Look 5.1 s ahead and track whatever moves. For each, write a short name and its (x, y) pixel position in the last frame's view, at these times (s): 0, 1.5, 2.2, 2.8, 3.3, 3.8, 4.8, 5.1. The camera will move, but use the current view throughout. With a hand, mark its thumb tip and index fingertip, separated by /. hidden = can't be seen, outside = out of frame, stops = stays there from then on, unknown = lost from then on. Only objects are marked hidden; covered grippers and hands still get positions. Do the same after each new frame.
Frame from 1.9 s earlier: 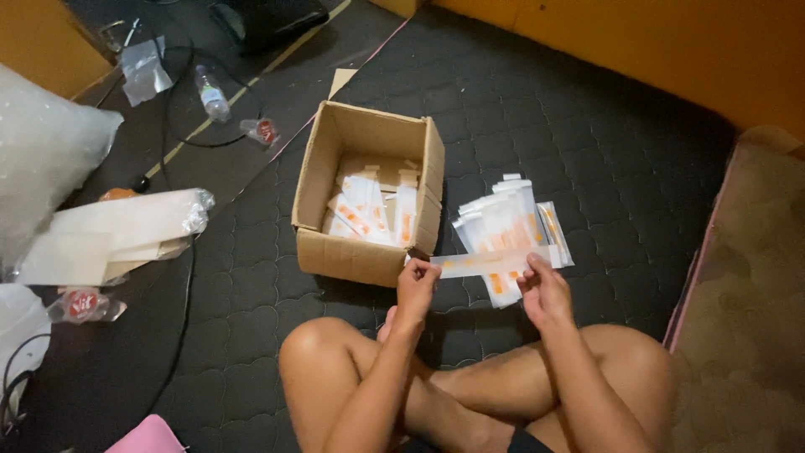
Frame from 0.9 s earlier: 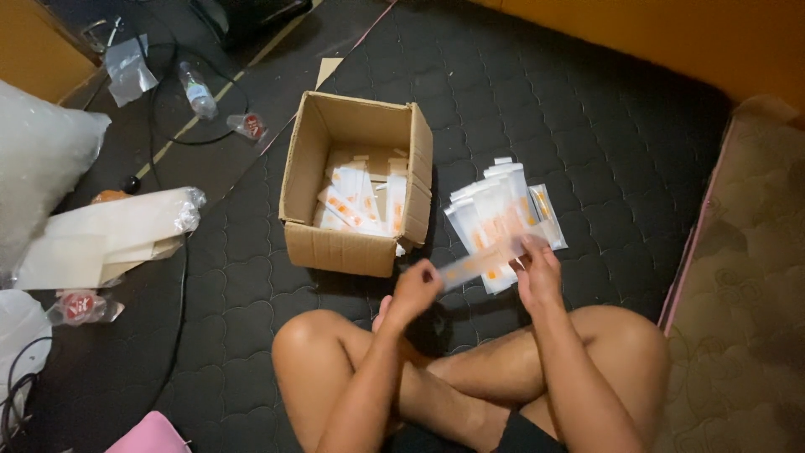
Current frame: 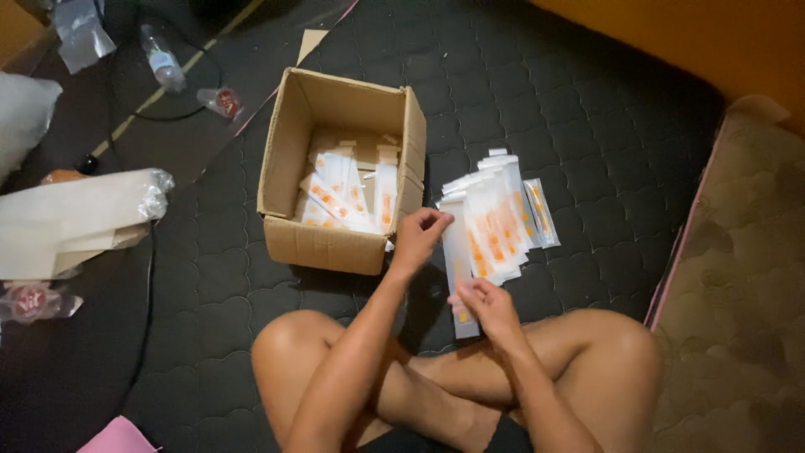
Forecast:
translucent plastic sleeve with orange print: (458, 269) (467, 254) (476, 260) (459, 256) (463, 259) (473, 278) (475, 300) (462, 289)
left hand: (452, 216)/(450, 220) (435, 218)/(438, 223) (429, 260)/(426, 263) (410, 262)/(409, 263) (415, 267)/(413, 269) (429, 298)/(426, 296) (470, 218)/(470, 215) (465, 208)/(464, 205)
right hand: (458, 288)/(455, 288) (497, 294)/(500, 285) (464, 258)/(464, 257) (518, 251)/(520, 252) (519, 251)/(521, 253) (526, 254)/(529, 257) (481, 294)/(486, 276) (465, 338)/(467, 319)

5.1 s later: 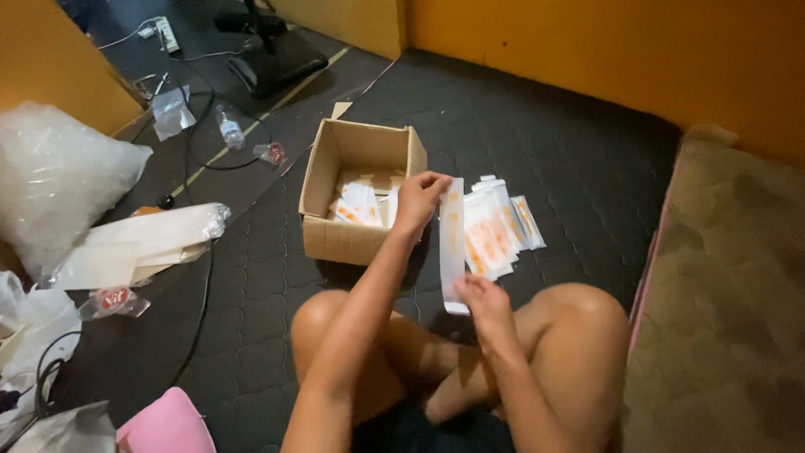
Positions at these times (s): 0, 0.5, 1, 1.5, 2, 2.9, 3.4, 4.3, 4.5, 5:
translucent plastic sleeve with orange print: (453, 245) (442, 244) (443, 240) (453, 249) (460, 228) (448, 238) (458, 226) (467, 230) (454, 231) (454, 231)
left hand: (451, 180)/(451, 181) (431, 185)/(437, 188) (436, 185)/(440, 186) (446, 230)/(446, 232) (451, 193)/(451, 197) (442, 197)/(444, 202) (451, 189)/(449, 197) (464, 196)/(452, 192) (449, 183)/(448, 180) (322, 171)/(323, 172)
right hand: (457, 283)/(460, 275) (453, 290)/(452, 291) (449, 283)/(445, 284) (452, 244)/(455, 251) (467, 187)/(446, 190) (467, 289)/(452, 293) (476, 272)/(465, 275) (468, 253)/(469, 256) (460, 248)/(458, 247) (355, 199)/(349, 193)

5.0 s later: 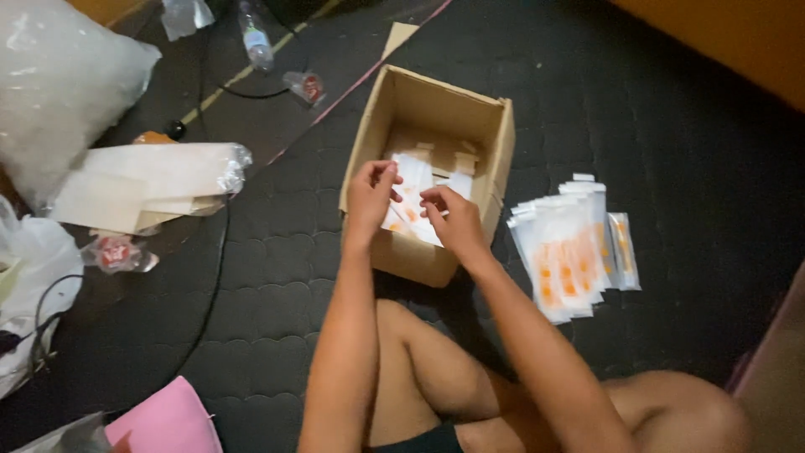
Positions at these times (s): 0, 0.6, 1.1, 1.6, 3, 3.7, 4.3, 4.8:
translucent plastic sleeve with orange print: (413, 218) (411, 228) (427, 182) (547, 292) (537, 289) (560, 318) (532, 330) (521, 331)
left hand: (393, 167)/(393, 164) (386, 183)/(390, 179) (406, 190)/(394, 174) (508, 287)/(508, 286) (490, 281)/(484, 280) (513, 326)/(518, 314) (537, 280)/(533, 284) (530, 270)/(529, 278)
right hand: (427, 205)/(421, 195) (418, 218)/(422, 218) (438, 185)/(438, 183) (517, 293)/(522, 294) (577, 296)/(582, 294) (599, 292)/(602, 291) (528, 318)/(529, 310) (510, 372)/(508, 365)

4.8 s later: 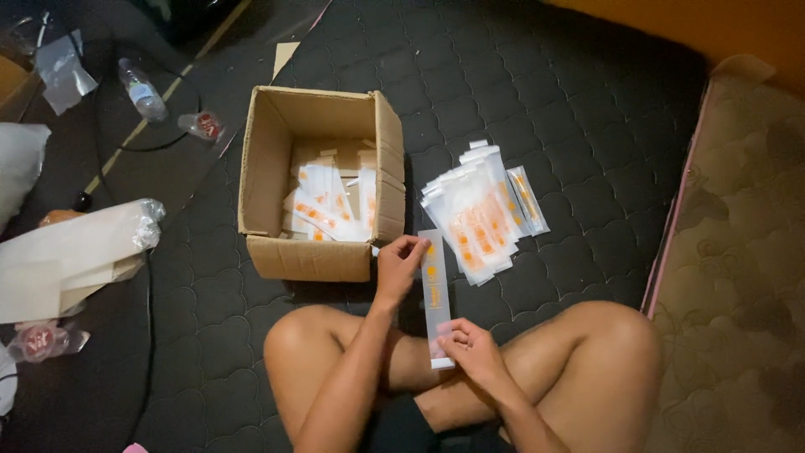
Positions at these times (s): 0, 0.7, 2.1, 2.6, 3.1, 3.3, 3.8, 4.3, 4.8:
translucent plastic sleeve with orange print: (435, 298) (434, 297) (452, 283) (428, 259) (441, 261) (442, 260) (443, 259) (443, 261) (467, 272)
left hand: (427, 240)/(429, 248) (425, 240)/(428, 245) (424, 291)/(419, 293) (376, 273)/(375, 275) (381, 269)/(380, 273) (382, 269)/(382, 271) (381, 268)/(382, 268) (383, 269)/(383, 269) (444, 291)/(444, 273)
right hand: (440, 339)/(438, 333) (438, 338)/(437, 332) (429, 282)/(437, 287) (470, 249)/(473, 255) (486, 253)/(489, 249) (488, 250)/(495, 245) (487, 257)/(489, 253) (485, 257)/(490, 254) (468, 257)/(472, 249)

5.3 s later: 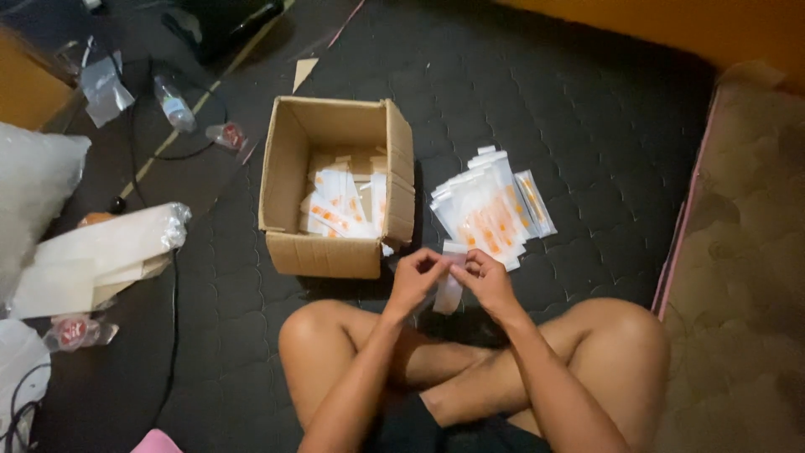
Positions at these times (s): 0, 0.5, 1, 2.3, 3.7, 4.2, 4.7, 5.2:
translucent plastic sleeve with orange print: (450, 279) (431, 274) (432, 281) (459, 288) (437, 293) (434, 294) (466, 293) (466, 291)
left hand: (448, 260)/(446, 261) (417, 227)/(418, 233) (419, 235)/(419, 240) (446, 284)/(448, 289) (423, 240)/(424, 250) (405, 256)/(406, 257) (401, 289)/(400, 290) (415, 303)/(419, 310)
right hand: (452, 268)/(461, 265) (444, 314)/(446, 299) (442, 340)/(442, 331) (463, 293)/(461, 300) (453, 326)/(443, 332) (451, 338)/(460, 332) (499, 300)/(535, 302) (427, 300)/(431, 305)

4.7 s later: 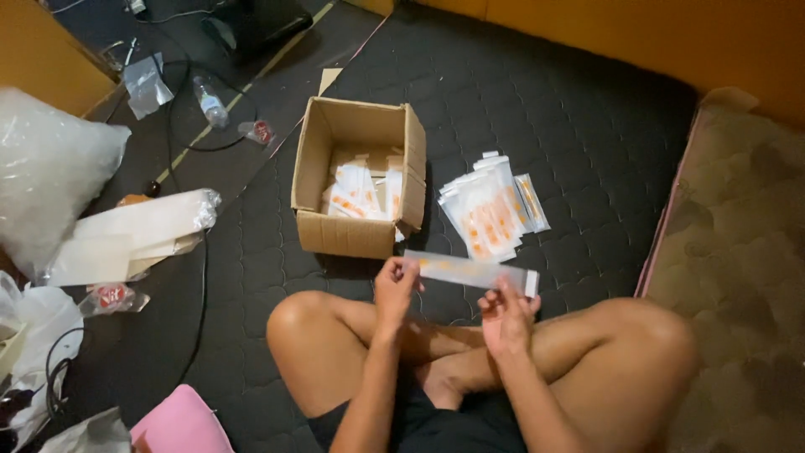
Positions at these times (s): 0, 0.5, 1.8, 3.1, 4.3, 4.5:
translucent plastic sleeve with orange print: (470, 273) (471, 270) (455, 232) (448, 244) (435, 244) (435, 244)
left hand: (415, 266)/(414, 267) (427, 278)/(430, 284) (399, 234)/(403, 235) (440, 220)/(445, 226) (419, 199)/(425, 204) (418, 199)/(425, 204)
right hand: (499, 281)/(530, 285) (437, 278)/(440, 282) (492, 231)/(495, 231) (444, 227)/(449, 218) (450, 290)/(446, 284) (448, 289)/(444, 283)

